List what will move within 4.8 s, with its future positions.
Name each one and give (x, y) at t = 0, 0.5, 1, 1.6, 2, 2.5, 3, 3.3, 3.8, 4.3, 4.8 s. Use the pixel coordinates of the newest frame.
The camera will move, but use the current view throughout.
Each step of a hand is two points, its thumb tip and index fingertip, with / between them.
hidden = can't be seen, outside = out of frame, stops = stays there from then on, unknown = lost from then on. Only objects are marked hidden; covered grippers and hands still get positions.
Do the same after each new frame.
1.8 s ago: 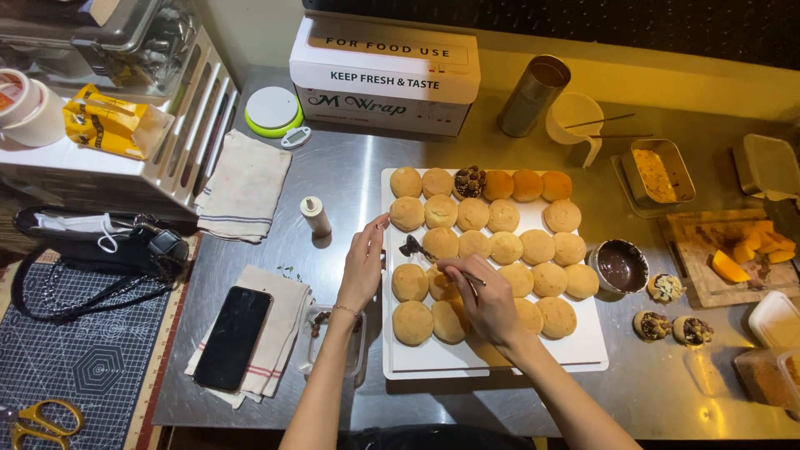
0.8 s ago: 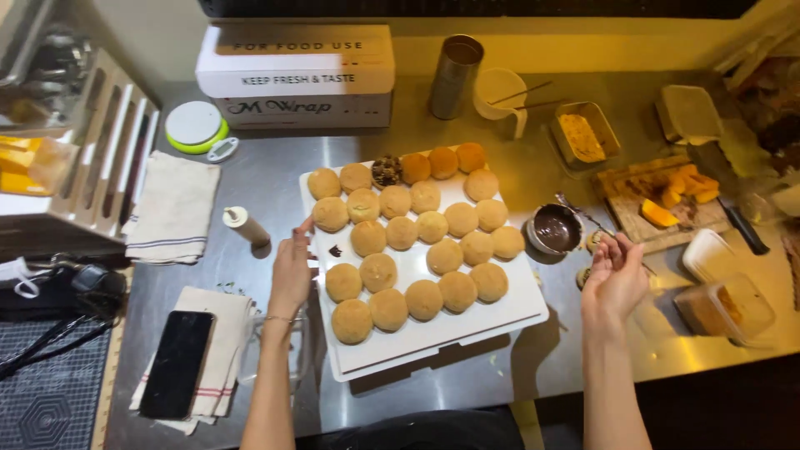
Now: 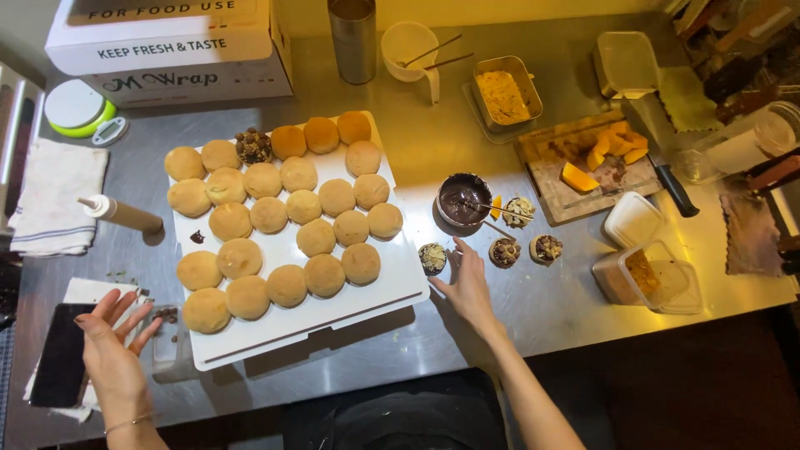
almond-flake topped pastry: (432, 259) (439, 258) (472, 268) (346, 216) (460, 277) (433, 261) stops
chocolate-nut topped pastry: (504, 252) (504, 252) (504, 252) (504, 252) (504, 252) (504, 252) (504, 252) (499, 254) (387, 238) (195, 232) (194, 236)
left hand: (77, 320)/(119, 293) (78, 361)/(116, 332) (81, 308)/(111, 290) (83, 282)/(105, 267) (97, 281)/(115, 271) (119, 278)/(132, 267) (112, 289)/(123, 276) (115, 297)/(124, 285) (127, 277)/(138, 261) (135, 250)/(161, 235) (136, 246)/(168, 241)
right hand: (428, 280)/(455, 239) (431, 272)/(449, 232) (460, 287)/(490, 233) (333, 244)/(363, 172) (447, 287)/(477, 254) (419, 273)/(444, 238) (488, 276)/(507, 238) (491, 267)/(505, 228) (381, 272)/(368, 206) (186, 265)/(185, 218) (209, 222)/(207, 197)

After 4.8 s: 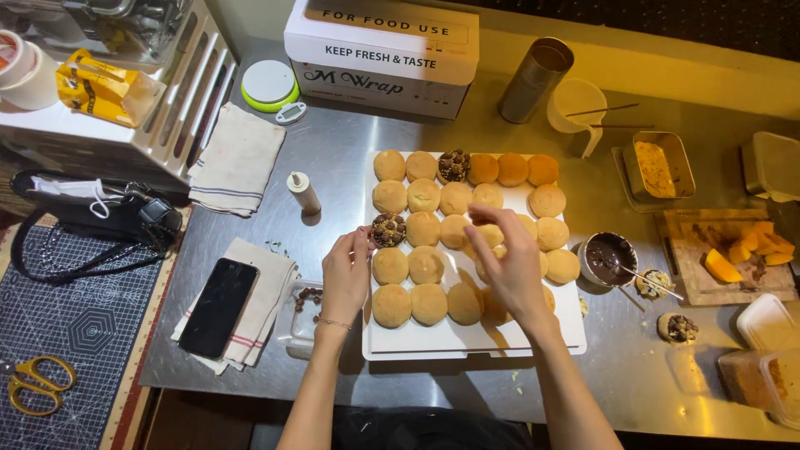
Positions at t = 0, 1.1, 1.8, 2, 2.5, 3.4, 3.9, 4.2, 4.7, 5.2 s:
long metal spoon: (624, 290) (627, 288) (637, 277) (657, 282) (671, 268) (421, 300) (429, 295) (453, 270) (462, 249) (504, 254)
plain round bun: (390, 265) (390, 265) (397, 267) (405, 268) (337, 269) (337, 276) (333, 271) (333, 269) (372, 271) (384, 270)
left hand: (359, 228)/(370, 229) (407, 263)/(378, 238) (419, 280)/(381, 244) (422, 285)/(391, 250) (338, 265)/(333, 260) (325, 278)/(334, 266) (331, 276)/(330, 262) (338, 277)/(326, 263) (387, 283)/(356, 259) (398, 280)/(369, 257)
right hand: (465, 229)/(469, 207) (656, 294)/(650, 299) (649, 280)/(633, 279) (694, 291)/(666, 287) (701, 303)/(697, 304) (444, 315)/(429, 309) (459, 303)/(440, 303) (504, 268)/(479, 272) (523, 256)/(501, 258) (577, 267)/(549, 264)

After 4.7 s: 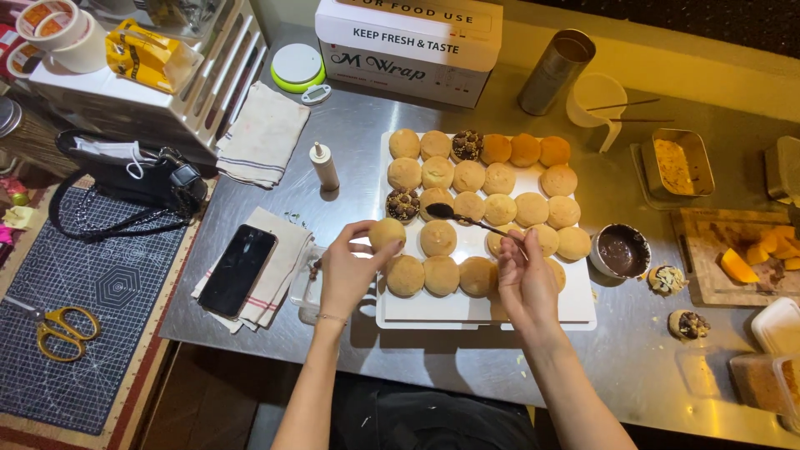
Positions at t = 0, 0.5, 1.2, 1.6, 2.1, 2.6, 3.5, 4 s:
long metal spoon: (475, 222) (516, 228) (531, 230) (524, 259) (414, 309) (410, 308) (476, 271) (548, 276)
plain round bun: (404, 275) (404, 275) (404, 275) (397, 272) (326, 262) (344, 268) (385, 275) (393, 268)
left hand: (402, 246)/(373, 224) (412, 246)/(385, 224) (393, 225)/(384, 223) (410, 292)/(386, 247) (338, 275)/(317, 251) (350, 280)/(336, 257) (401, 294)/(372, 250) (394, 290)/(372, 248)
right hand: (535, 232)/(513, 234) (588, 242)/(560, 240) (613, 246)/(581, 242) (592, 274)/(559, 268) (432, 349)/(425, 328) (435, 344)/(423, 327) (542, 299)/(515, 294) (619, 310)/(586, 299)

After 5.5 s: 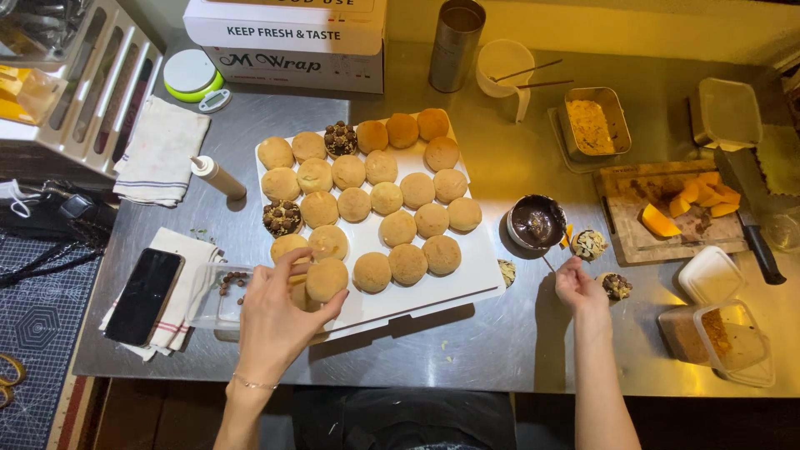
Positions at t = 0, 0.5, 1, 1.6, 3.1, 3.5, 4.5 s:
long metal spoon: (548, 260) (435, 282) (354, 314) (375, 296) (372, 257) (378, 254) (590, 220)
plain round bun: (326, 280) (207, 278) (239, 281) (238, 283) (324, 275) stops
left hand: (346, 297)/(315, 255) (235, 288)/(173, 257) (259, 291)/(209, 262) (257, 295)/(209, 263) (343, 289)/(314, 262) (320, 290)/(260, 252) (257, 266)/(249, 234)
right hand: (577, 269)/(577, 257) (499, 298)/(474, 290) (378, 350)/(370, 332) (416, 311)/(397, 308) (391, 282)/(381, 274) (397, 275)/(387, 267) (641, 236)/(613, 229)

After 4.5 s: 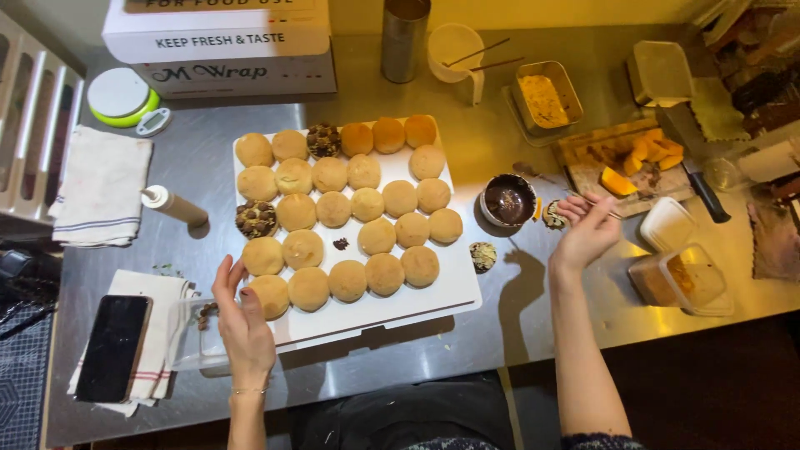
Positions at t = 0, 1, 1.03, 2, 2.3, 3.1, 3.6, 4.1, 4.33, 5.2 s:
long metal spoon: (562, 190) (529, 233) (529, 233) (529, 233) (529, 233) (525, 229) (534, 219) (527, 242) (558, 211) (376, 315)
almond-flake topped pastry: (482, 256) (496, 254) (499, 254) (340, 243) stops
plain round bun: (348, 280) (348, 280) (348, 280) (348, 280) (348, 280) (354, 285) (358, 283) (281, 289) (257, 302) (239, 301)
left hand: (245, 293)/(227, 260) (262, 302)/(238, 271) (261, 301)/(237, 271) (261, 297)/(242, 270) (264, 296)/(244, 269) (375, 294)/(331, 268) (374, 296)/(343, 275) (272, 293)/(284, 293) (235, 309)/(261, 282) (233, 312)/(221, 282)
right hand: (611, 198)/(584, 195) (484, 276)/(498, 226) (490, 276)/(502, 225) (347, 264)/(329, 208) (344, 265)/(329, 213) (540, 234)/(539, 236) (548, 216)/(532, 217) (553, 241)/(549, 228) (562, 227)/(570, 220) (399, 348)/(388, 329)

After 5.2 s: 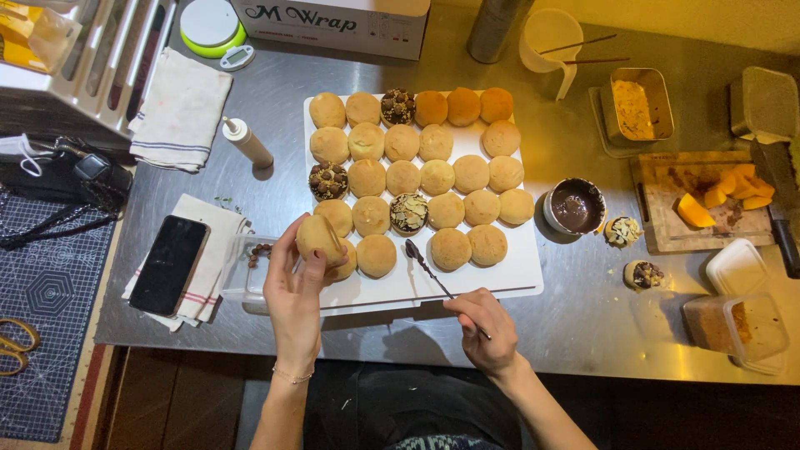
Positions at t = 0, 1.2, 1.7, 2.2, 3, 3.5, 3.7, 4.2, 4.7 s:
long metal spoon: (442, 288) (511, 237) (590, 247) (595, 259) (475, 283) (476, 285) (481, 283) (532, 254) (573, 248)
plain round bun: (320, 243) (412, 255) (414, 249) (417, 249) (423, 249) (423, 249) (423, 249) hidden hidden
plain round bun: (450, 249) (450, 249) (450, 249) (444, 247) (381, 237) (387, 239) (393, 240) (415, 251) (443, 251)
left hand: (316, 252)/(303, 221) (422, 273)/(406, 235) (426, 272)/(416, 228) (456, 260)/(437, 231) (403, 254)/(377, 209) (411, 257)/(386, 210) (416, 259)/(392, 211) (437, 274)/(412, 223) (456, 267)/(444, 236)
right hand: (464, 324)/(452, 303) (564, 255)/(541, 250) (654, 276)/(619, 266) (664, 290)/(618, 278) (491, 327)/(481, 304) (496, 326)/(483, 305) (501, 322)/(488, 303) (585, 267)/(554, 262) (624, 270)/(597, 261)

